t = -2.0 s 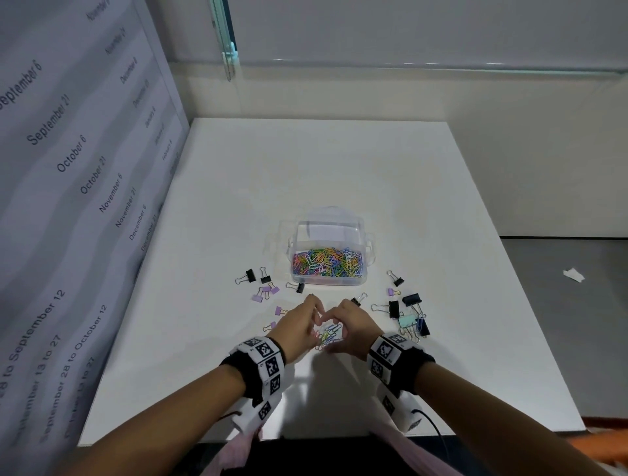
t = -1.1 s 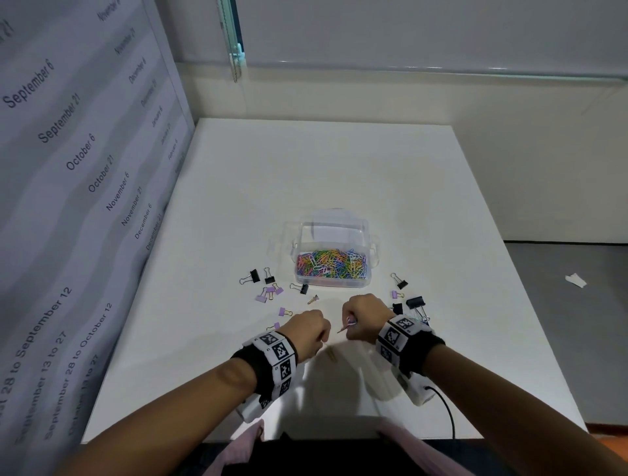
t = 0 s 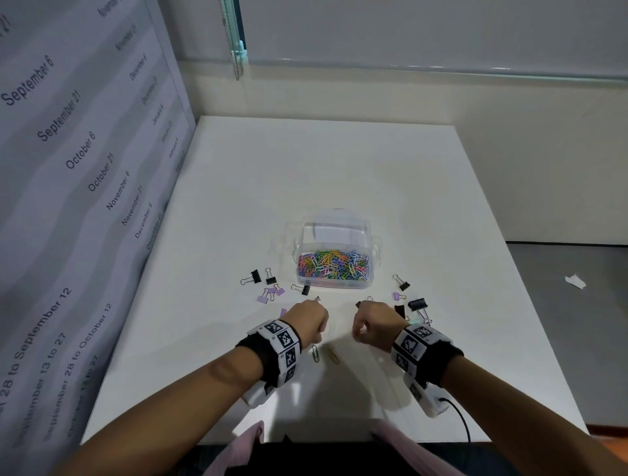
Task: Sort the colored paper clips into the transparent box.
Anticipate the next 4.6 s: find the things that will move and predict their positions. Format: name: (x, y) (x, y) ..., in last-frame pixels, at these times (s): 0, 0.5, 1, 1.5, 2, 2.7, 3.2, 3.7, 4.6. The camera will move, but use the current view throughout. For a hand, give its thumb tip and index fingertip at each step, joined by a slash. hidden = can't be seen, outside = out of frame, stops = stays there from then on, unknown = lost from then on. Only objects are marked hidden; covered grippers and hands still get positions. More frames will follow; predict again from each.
mint green binder clip: (414, 319) (414, 319) (414, 319) (414, 319) (414, 319) (414, 319) (414, 319) (410, 321) (402, 325)
left hand: (313, 332)/(318, 328) (311, 338)/(317, 334) (317, 314)/(322, 312) (322, 256)/(333, 253) (316, 360)/(327, 341) (323, 348)/(323, 343) (327, 336)/(324, 331) (330, 311)/(333, 309) (363, 287)/(378, 283)
right hand: (359, 337)/(356, 339) (326, 355)/(322, 325) (342, 345)/(338, 347) (347, 352)/(350, 348) (357, 351)/(354, 339) (356, 345)/(355, 346) (356, 352)/(356, 348) (356, 271)/(352, 268) (403, 326)/(413, 309)

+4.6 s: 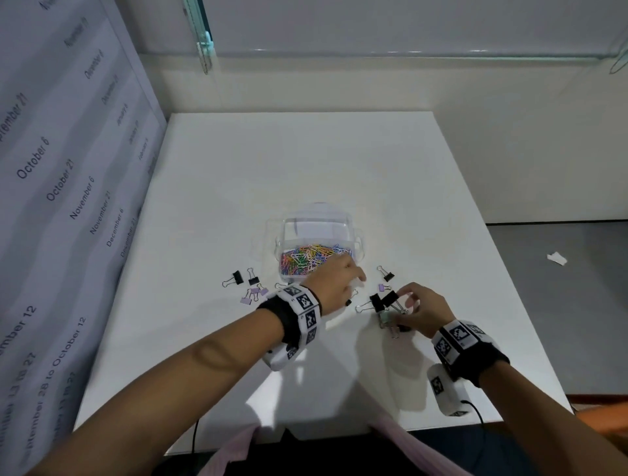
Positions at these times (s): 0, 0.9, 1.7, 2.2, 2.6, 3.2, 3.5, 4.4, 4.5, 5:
blue paper clip: hidden hidden (371, 309) (376, 310) (388, 305) (406, 297) (409, 282) hidden hidden hidden
mint green binder clip: (386, 317) (327, 324) hidden hidden hidden hidden hidden (296, 344) stops
large black binder clip: hidden (373, 328) (324, 364) stops
large black binder clip: (390, 298) hidden (324, 297) stops
large black binder clip: (377, 302) hidden (306, 302) stops
small black binder clip: (389, 277) (389, 277) (389, 277) (389, 277) (389, 277) (389, 277) (389, 277) (377, 286) (365, 296) hidden
small purple binder clip: (381, 288) (381, 288) (381, 288) (381, 288) (381, 288) (381, 288) (381, 288) (365, 300) (363, 302) hidden
left hand: (346, 281)/(361, 276) (332, 331)/(341, 306) (332, 320)/(340, 325) (350, 318)/(357, 309) (372, 325)/(363, 317) (373, 313)/(373, 306) (359, 310)/(360, 312) (312, 253)/(318, 248) (304, 256)/(312, 248) (256, 256)/(270, 249)
right hand: (389, 317)/(398, 299) (388, 312)/(375, 305) (380, 306)/(379, 307) (370, 314)/(368, 312) (394, 303)/(384, 303) (398, 302)/(385, 301) (401, 291)/(389, 288) (371, 296)/(372, 280) (363, 301)/(361, 291) (317, 321)/(313, 289)

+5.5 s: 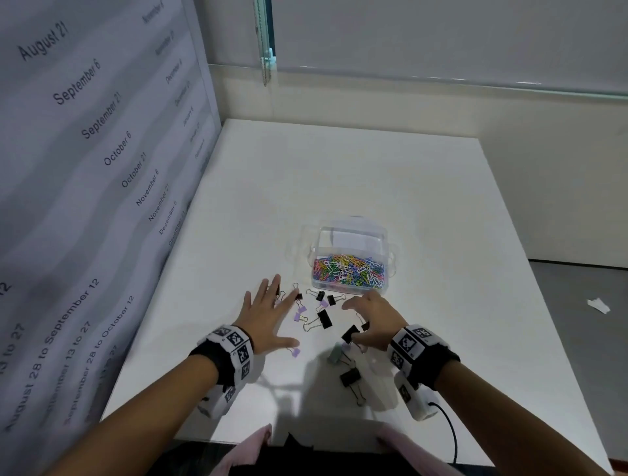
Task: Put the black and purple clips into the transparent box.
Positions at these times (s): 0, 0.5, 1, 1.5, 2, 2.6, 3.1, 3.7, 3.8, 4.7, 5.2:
large black binder clip: (350, 377) (350, 377) (350, 377) (350, 377) (350, 377) (350, 377) (350, 377) (350, 377) (350, 377) (352, 382) (361, 354)
large black binder clip: (350, 334) hidden hidden hidden hidden (376, 346) (376, 259) (367, 260) stops
large black binder clip: (325, 319) (323, 320) (338, 329) (345, 330) (351, 329) (353, 348) (353, 348) (353, 348) (353, 348) (351, 351) (357, 351)
medium black binder clip: hidden hidden hidden (302, 261) (350, 227) (348, 256) stops
small black binder clip: (331, 300) (322, 296) (329, 340) stops
small purple binder clip: (295, 351) (299, 372) stops
transparent plastic box: (350, 261) (350, 261) (350, 261) (350, 261) (350, 261) (353, 263) (352, 281) stops
left hand: (299, 341)/(295, 287) (292, 316)/(287, 287) (286, 314)/(293, 307) (309, 274)/(315, 273) (340, 227)/(347, 211) (326, 264)/(344, 250) (325, 283)/(345, 266) (303, 304)/(307, 289) (308, 314)/(301, 297) (316, 341)/(317, 324) (313, 335)/(323, 330)
right hand: (354, 335)/(343, 305) (316, 343)/(316, 297) (340, 339)/(338, 319) (343, 331)/(344, 324) (347, 330)/(351, 320) (376, 337)/(372, 331) (381, 249)/(377, 247) (386, 247)/(369, 249) (386, 251)/(369, 251) (356, 404)/(344, 334) (361, 368)/(356, 350)

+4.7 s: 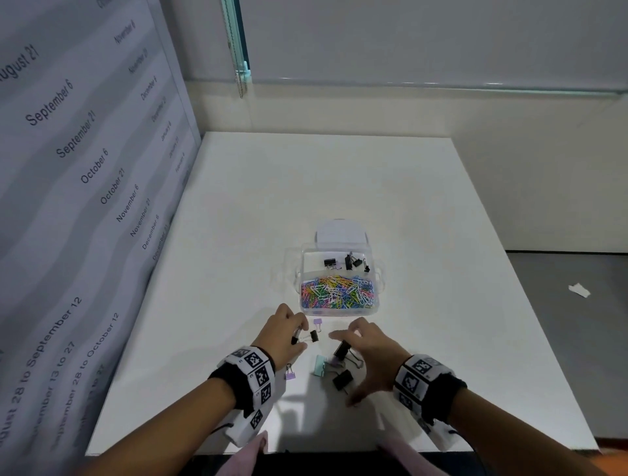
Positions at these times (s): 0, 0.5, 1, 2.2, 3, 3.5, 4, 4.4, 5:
mint green binder clip: (320, 366) (320, 366) (320, 366) (320, 366) (320, 366) (316, 363) (330, 357) (340, 353) (357, 342)
large black binder clip: (342, 380) (350, 352) hidden (351, 243) (337, 255) stops
large black binder clip: (341, 350) (347, 350) (362, 343) (351, 255) hidden hidden hidden hidden hidden
small black binder clip: (314, 336) (314, 336) (314, 336) (314, 336) (314, 336) (314, 336) (330, 347) (337, 341) (342, 342)
left hand: (306, 344)/(306, 327) (303, 337)/(312, 332) (320, 288)/(332, 289) (295, 270)/(313, 257) (309, 360)/(297, 329) (312, 363)/(314, 334) (320, 374)/(324, 333) (313, 357)/(320, 337) (319, 343)/(326, 338)
right hand: (348, 402)/(333, 334) (351, 367)/(346, 349) (367, 353)/(366, 345) (357, 239)/(352, 234) (367, 275)/(347, 269) (375, 327)/(370, 325) (326, 388)/(324, 334) (338, 370)/(335, 337) (357, 356)/(358, 338)

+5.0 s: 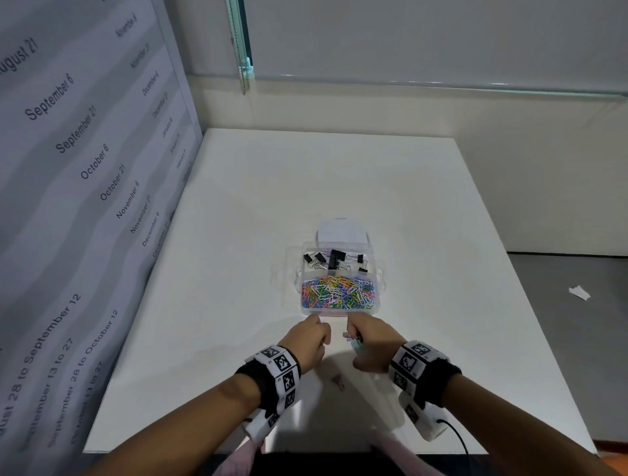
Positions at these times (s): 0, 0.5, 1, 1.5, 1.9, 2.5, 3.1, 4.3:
mint green binder clip: (357, 343) (335, 338) (343, 337) (350, 244) (349, 256) (353, 263) stops
small black binder clip: (341, 343) (345, 344) (358, 293) (369, 246) (361, 257) hidden hidden hidden
left hand: (318, 343)/(325, 338) (325, 295)/(327, 292) (319, 247)/(324, 250) (321, 330)/(330, 328) (308, 360)/(320, 337) (299, 338)/(301, 347) (319, 353)/(331, 358) (332, 281)/(336, 282)
right hand: (356, 357)/(357, 339) (338, 373)/(335, 336) (345, 348)/(354, 343) (353, 251)/(355, 251) (370, 257)/(353, 254) (353, 328)/(343, 326) (363, 307)/(354, 310) (374, 320)/(365, 317)

